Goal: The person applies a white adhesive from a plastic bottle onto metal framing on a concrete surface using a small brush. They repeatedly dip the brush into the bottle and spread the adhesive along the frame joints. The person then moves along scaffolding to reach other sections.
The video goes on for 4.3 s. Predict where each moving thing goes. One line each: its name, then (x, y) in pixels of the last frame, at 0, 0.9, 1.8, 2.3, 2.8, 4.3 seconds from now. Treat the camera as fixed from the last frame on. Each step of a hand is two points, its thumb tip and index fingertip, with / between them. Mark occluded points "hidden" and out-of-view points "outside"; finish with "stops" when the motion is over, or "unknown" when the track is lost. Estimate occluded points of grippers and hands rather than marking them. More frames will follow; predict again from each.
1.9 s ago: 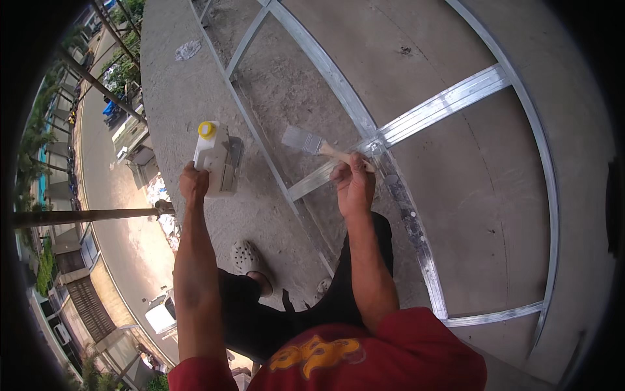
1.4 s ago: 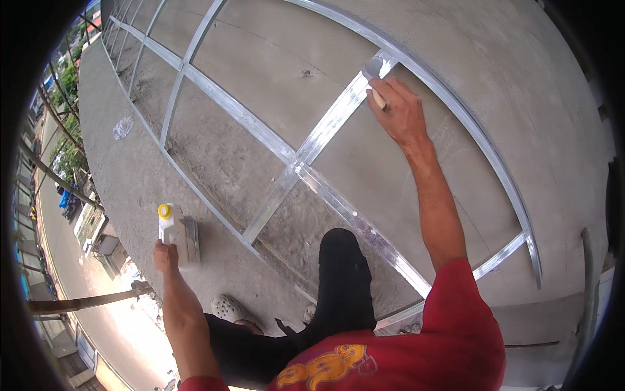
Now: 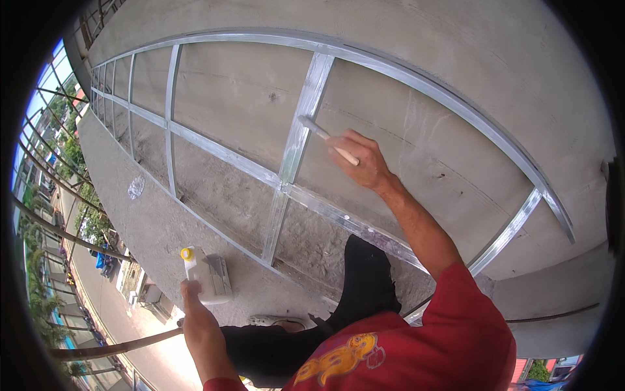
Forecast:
white cut-open plastic jug with yellow cap: (205, 277) (212, 283) (211, 280) (207, 269) (200, 261) (237, 302)
paintbrush with wooden handle: (327, 138) (334, 122) (319, 189) (309, 84) (259, 205) (262, 193)
left hand: (199, 283)/(192, 279) (204, 289)/(197, 287) (202, 286)/(195, 280) (198, 266)/(190, 260) (186, 260)/(179, 257) (229, 303)/(222, 308)
right hand: (334, 150)/(331, 142) (341, 137)/(338, 126) (325, 192)/(320, 187) (297, 98)/(303, 93) (256, 211)/(265, 208) (252, 194)/(255, 184)

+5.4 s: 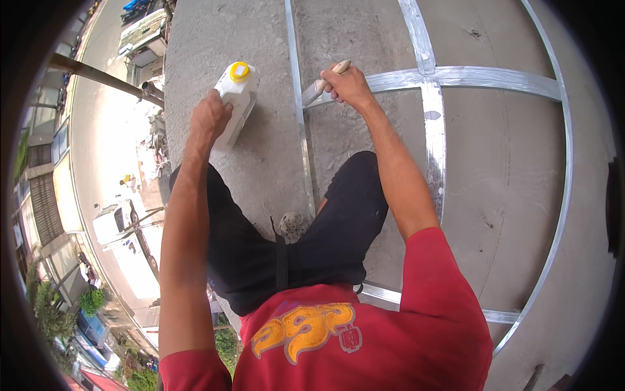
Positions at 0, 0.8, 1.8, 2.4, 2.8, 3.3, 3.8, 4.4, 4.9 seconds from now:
white cut-open plastic jug with yellow cap: (235, 101) (236, 100) (232, 101) (237, 100) (237, 91) (241, 89) (241, 88) (244, 88) (249, 86)
paintbrush with wooden handle: (325, 82) (300, 77) (360, 60) (308, 163) (289, 113) (285, 109) (268, 111) (281, 130) (293, 157)
left hand: (228, 104)/(215, 101) (230, 104)/(219, 102) (227, 105)/(214, 103) (229, 102)/(220, 102) (234, 100)/(225, 99) (229, 93)/(226, 95) (229, 94)/(226, 93) (231, 93)/(228, 92) (238, 91)/(235, 91)
right hand: (325, 75)/(324, 82) (294, 74)/(301, 70) (357, 60)/(361, 59) (309, 166)/(308, 162) (286, 113)/(286, 107) (279, 114)/(284, 110) (271, 117)/(273, 110) (282, 135)/(286, 130) (283, 150)/(288, 150)

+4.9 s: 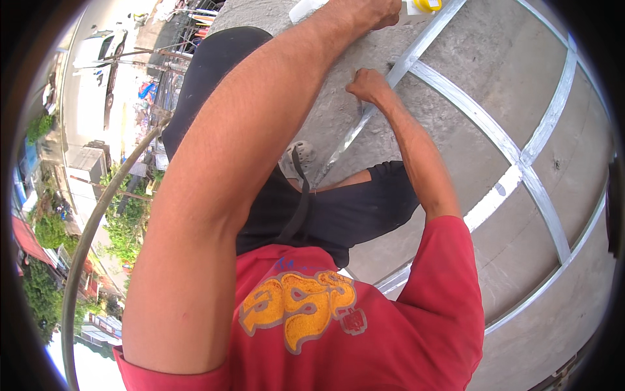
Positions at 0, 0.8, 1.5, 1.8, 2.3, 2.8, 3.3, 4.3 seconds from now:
white cut-open plastic jug with yellow cap: (402, 10) (361, 14) (356, 25) (345, 23) (348, 23) (375, 7) (348, 0) (365, 91)
paintbrush with wooden handle: (355, 95) (378, 66) (315, 136) (328, 83) (341, 143) (339, 149) (473, 122) (453, 213)
left hand: (389, 3)/outside outside outside outside outside (368, 3)/outside (350, 7)/outside (327, 98)/(323, 70)
right hand: (353, 81)/(356, 85) (374, 69)/(380, 65) (311, 130)/(317, 127) (332, 87)/(337, 87) (341, 141)/(347, 141) (341, 150)/(341, 145) (477, 122)/(474, 110) (445, 234)/(446, 220)

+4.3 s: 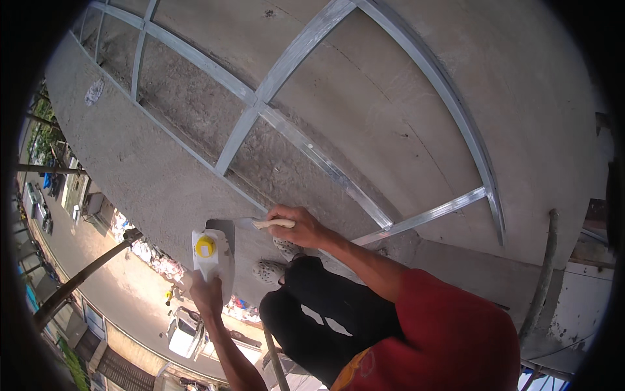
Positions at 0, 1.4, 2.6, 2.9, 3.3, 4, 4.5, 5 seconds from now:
white cut-open plastic jug with yellow cap: (215, 257) (351, 241) (343, 115) (337, 109) (313, 128) (256, 121) (225, 135) (235, 145)
paintbrush with wooden handle: (264, 224) (353, 241) (362, 182) (361, 187) (304, 217) (339, 245) (316, 196) (363, 238)
left hand: (214, 278)/(207, 274) (330, 283)/(330, 274) (285, 105)/(293, 86) (277, 69)/(288, 58) (281, 90)/(289, 86) (225, 93)/(233, 89) (191, 105)/(202, 101) (204, 115)/(215, 110)
right hand: (274, 231)/(272, 222) (352, 253)/(349, 239) (377, 199)/(360, 206) (368, 210)/(357, 202) (316, 249)/(310, 236) (323, 253)/(330, 246) (311, 217)/(320, 205) (353, 244)/(360, 240)

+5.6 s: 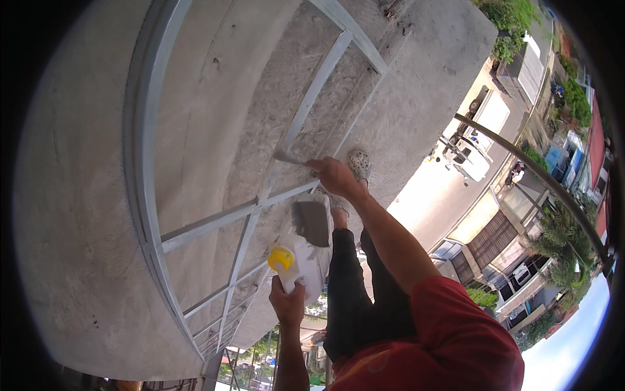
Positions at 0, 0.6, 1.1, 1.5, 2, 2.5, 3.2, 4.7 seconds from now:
white cut-open plastic jug with yellow cap: (301, 247) (303, 251) (302, 252) (307, 256) (295, 259) (294, 262) (288, 271) (266, 284)
paintbrush with wooden handle: (303, 163) (303, 165) (348, 38) (306, 49) (329, 53) (296, 85) (275, 151) (279, 198)
left hand: (298, 281)/(292, 277) (300, 283)/(293, 279) (302, 287)/(295, 282) (307, 288)/(300, 286) (295, 292)/(290, 288) (298, 292)/(292, 289) (292, 297)/(287, 294) (264, 306)/(259, 299)
right hand: (321, 168)/(309, 156) (319, 169)/(310, 159) (364, 47)/(353, 38) (315, 50)/(316, 49) (328, 39)/(326, 35) (293, 74)/(290, 72) (285, 174)/(287, 171) (291, 206)/(280, 196)

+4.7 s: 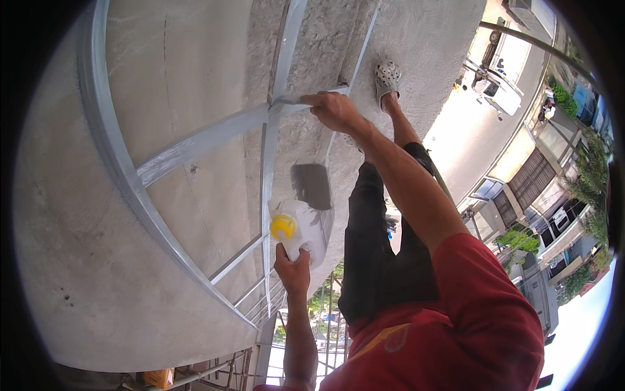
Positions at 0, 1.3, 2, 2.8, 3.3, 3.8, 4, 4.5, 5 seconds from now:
white cut-open plastic jug with yellow cap: (302, 219) (308, 220) (312, 224) (318, 198) (318, 196) (305, 197) (298, 196) (296, 204) (308, 203)
paintbrush with wooden handle: (301, 101) (294, 55) (275, 52) (328, 159) (344, 146) (333, 131) (330, 129) (283, 61) (262, 103)
left hand: (302, 250)/(295, 241) (311, 252)/(304, 245) (319, 250)/(313, 247) (328, 240)/(318, 235) (334, 241)/(318, 233) (325, 233)/(308, 226) (317, 231)/(301, 224) (313, 238)/(299, 235) (320, 244)/(308, 239)
right hand: (318, 108)/(301, 99) (311, 55)/(305, 52) (280, 50)/(285, 46) (361, 150)/(336, 153) (365, 153)/(357, 151) (357, 130)/(340, 119) (352, 120)/(339, 112) (285, 49)/(290, 42) (264, 86)/(268, 80)

